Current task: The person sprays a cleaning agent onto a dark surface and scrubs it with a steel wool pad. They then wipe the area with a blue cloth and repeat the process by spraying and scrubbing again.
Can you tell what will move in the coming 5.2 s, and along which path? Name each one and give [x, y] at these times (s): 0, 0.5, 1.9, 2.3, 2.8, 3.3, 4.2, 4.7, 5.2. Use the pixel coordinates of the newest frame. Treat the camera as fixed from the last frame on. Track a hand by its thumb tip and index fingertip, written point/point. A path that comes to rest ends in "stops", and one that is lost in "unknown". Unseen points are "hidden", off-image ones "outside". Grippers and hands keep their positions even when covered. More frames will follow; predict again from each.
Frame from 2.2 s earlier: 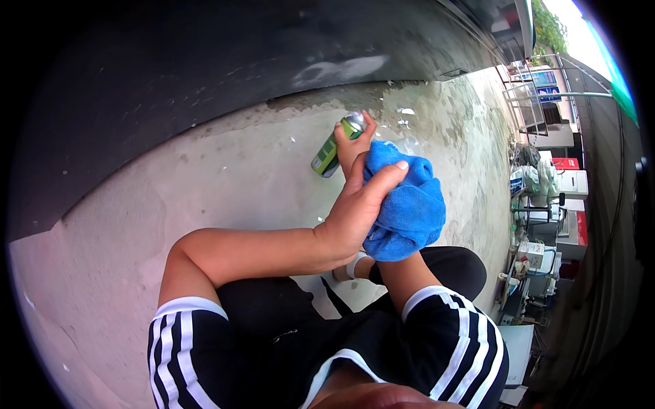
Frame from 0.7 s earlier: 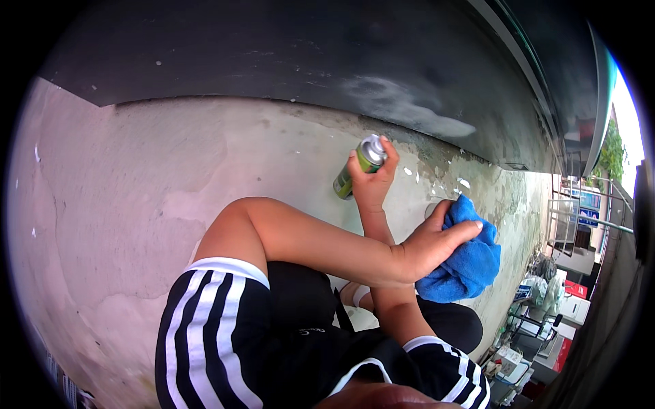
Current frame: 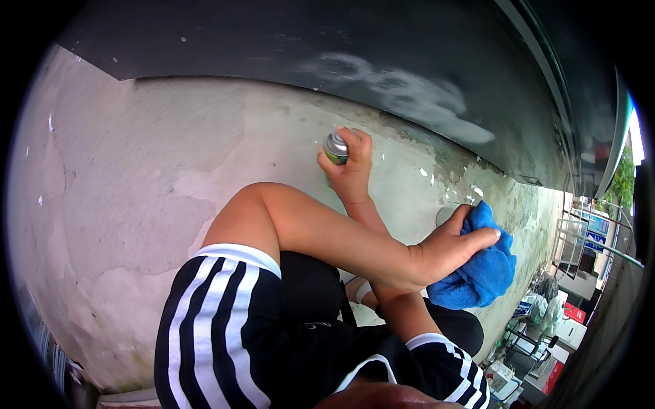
green aerosol spray can: [337, 149] [359, 151] [419, 346] [387, 360] [466, 331] hidden hidden hidden hidden
blue cloth: [478, 261] [477, 260] [436, 226] [427, 216] [433, 217] [408, 220] [419, 206] [429, 215] [436, 215]
steel wool pad: hidden hidden hidden hidden hidden hidden [458, 222] [475, 228] [499, 240]
left hand: [498, 228]/[487, 219] [496, 228]/[482, 215] [453, 190]/[453, 209] [439, 181]/[440, 201] [446, 188]/[437, 199] [418, 190]/[404, 197] [429, 176]/[420, 184] [440, 174]/[436, 190] [445, 173]/[442, 189]
right hand: [321, 150]/[339, 127] [356, 138]/[395, 128] [403, 349]/[415, 349] [383, 362]/[395, 367] [459, 255]/[461, 251] [429, 221]/[429, 218] [461, 223]/[460, 218] [474, 227]/[480, 222] [493, 236]/[504, 239]

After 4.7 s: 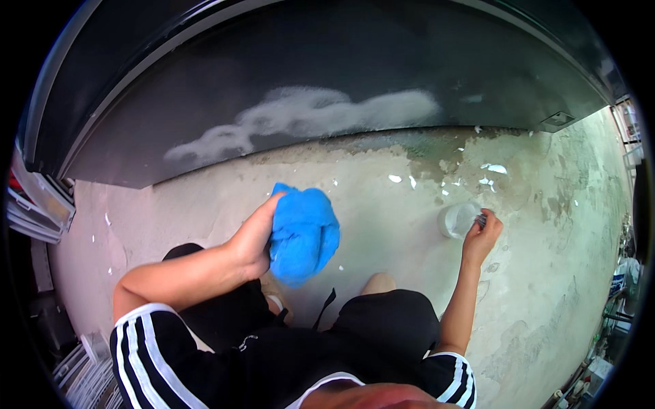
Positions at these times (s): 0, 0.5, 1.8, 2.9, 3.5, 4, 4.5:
blue cloth: [303, 233] [292, 232] [246, 218] [252, 199] [248, 202] [251, 200] [254, 200]
steel wool pad: [481, 220] [511, 226] [430, 136] [437, 115] [406, 102] [446, 119] [433, 121]
left hand: [287, 187]/[313, 203] [275, 186]/[305, 201] [236, 185]/[267, 194] [245, 170]/[269, 179] [241, 174]/[264, 184] [244, 168]/[269, 176] [248, 170]/[271, 177]
right hand: [479, 219]/[485, 210] [501, 222]/[517, 220] [426, 140]/[434, 136] [432, 110]/[437, 111] [402, 99]/[405, 99] [443, 111]/[447, 114] [433, 119]/[437, 120]

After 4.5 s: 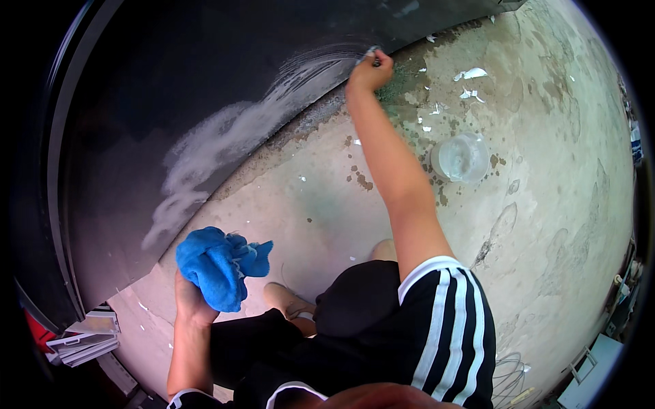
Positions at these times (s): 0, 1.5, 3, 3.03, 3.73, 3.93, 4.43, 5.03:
blue cloth: [218, 267] [222, 255] [225, 255] [225, 255] [224, 261] [228, 261] [221, 271] [184, 272]
steel wool pad: [372, 55] [368, 58] [376, 63] [363, 71] [396, 47] [337, 70] [370, 38] [290, 92]
left hand: [195, 244]/[221, 234] [201, 235]/[226, 227] [207, 232]/[229, 223] [207, 232]/[230, 223] [206, 237]/[229, 229] [206, 237]/[232, 229] [197, 247]/[222, 240] [160, 259]/[180, 248]
right hand: [369, 53]/[375, 52] [362, 60]/[364, 59] [372, 64]/[375, 62] [364, 68]/[367, 66] [388, 50]/[396, 47] [343, 63]/[352, 57] [354, 42]/[358, 42] [293, 84]/[293, 84]

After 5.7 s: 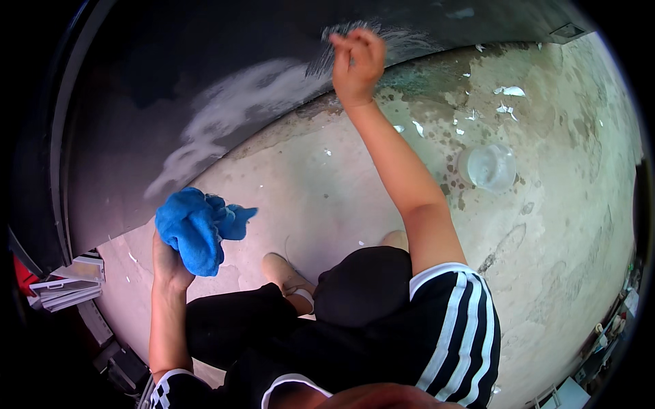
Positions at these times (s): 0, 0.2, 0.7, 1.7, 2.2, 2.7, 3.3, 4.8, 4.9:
steel wool pad: [336, 37] [328, 72] [359, 43] [323, 72] [356, 53] [405, 58] [387, 50] [403, 34] [431, 36]
left hand: [171, 206]/[198, 197] [174, 204]/[202, 196] [173, 203]/[201, 195] [176, 198]/[205, 191] [155, 203]/[193, 206] [166, 201]/[199, 204] [171, 196]/[202, 200] [169, 209]/[185, 197] [165, 208]/[184, 198]
right hand: [336, 48]/[331, 46] [333, 73]/[328, 71] [349, 47]/[351, 45] [337, 63]/[338, 63] [351, 54]/[353, 55] [394, 52]/[402, 53] [381, 46]/[385, 47] [390, 32]/[403, 33] [416, 30]/[430, 34]

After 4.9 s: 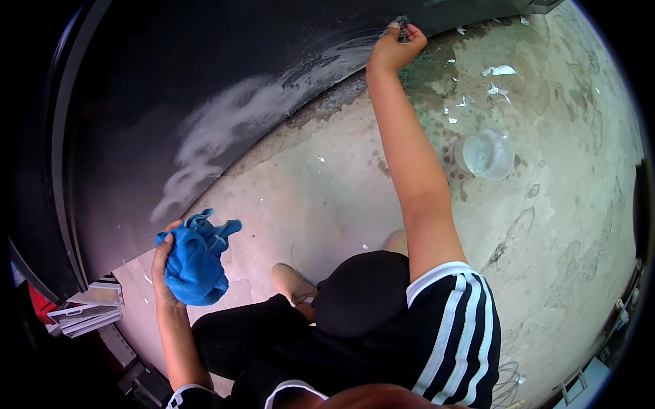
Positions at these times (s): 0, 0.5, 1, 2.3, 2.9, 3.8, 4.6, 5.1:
steel wool pad: [401, 28] [335, 45] [278, 79] [319, 56] [311, 55] [300, 62] [340, 48] [405, 14]
left hand: [164, 233]/[182, 221] [161, 231]/[186, 225] [170, 220]/[192, 216] [164, 226]/[187, 222] [164, 229]/[186, 224] [165, 224]/[188, 219] [171, 222]/[196, 218] [170, 228]/[192, 224]
right hand: [385, 23]/[400, 25] [327, 45]/[334, 43] [288, 69]/[291, 63] [308, 64]/[311, 61] [307, 63]/[309, 59] [302, 67]/[303, 64] [335, 51]/[341, 47] [391, 17]/[400, 13]

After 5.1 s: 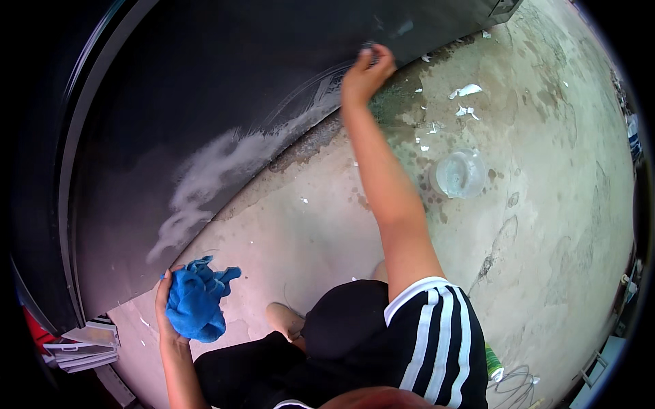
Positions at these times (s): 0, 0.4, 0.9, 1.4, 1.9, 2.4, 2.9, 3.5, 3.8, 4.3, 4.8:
steel wool pad: [369, 52] [314, 102] [329, 106] [359, 93] [339, 108] [328, 113] [319, 103] [296, 126] [302, 128] [289, 132] [314, 112]
left hand: [166, 269]/[186, 265] [172, 260]/[192, 260] [180, 255]/[200, 257] [179, 256]/[199, 258] [171, 270]/[191, 269] [163, 278]/[184, 274] [163, 280]/[184, 276] [163, 278]/[182, 274] [164, 275]/[184, 272] stops
right hand: [357, 56]/[365, 51] [313, 101]/[319, 98] [325, 105]/[328, 104] [348, 95]/[353, 93] [328, 112]/[331, 108] [318, 120]/[324, 116] [305, 115]/[312, 111] [286, 127]/[291, 125] [293, 125]/[298, 123] [282, 129]/[285, 129] [299, 112]/[303, 113]

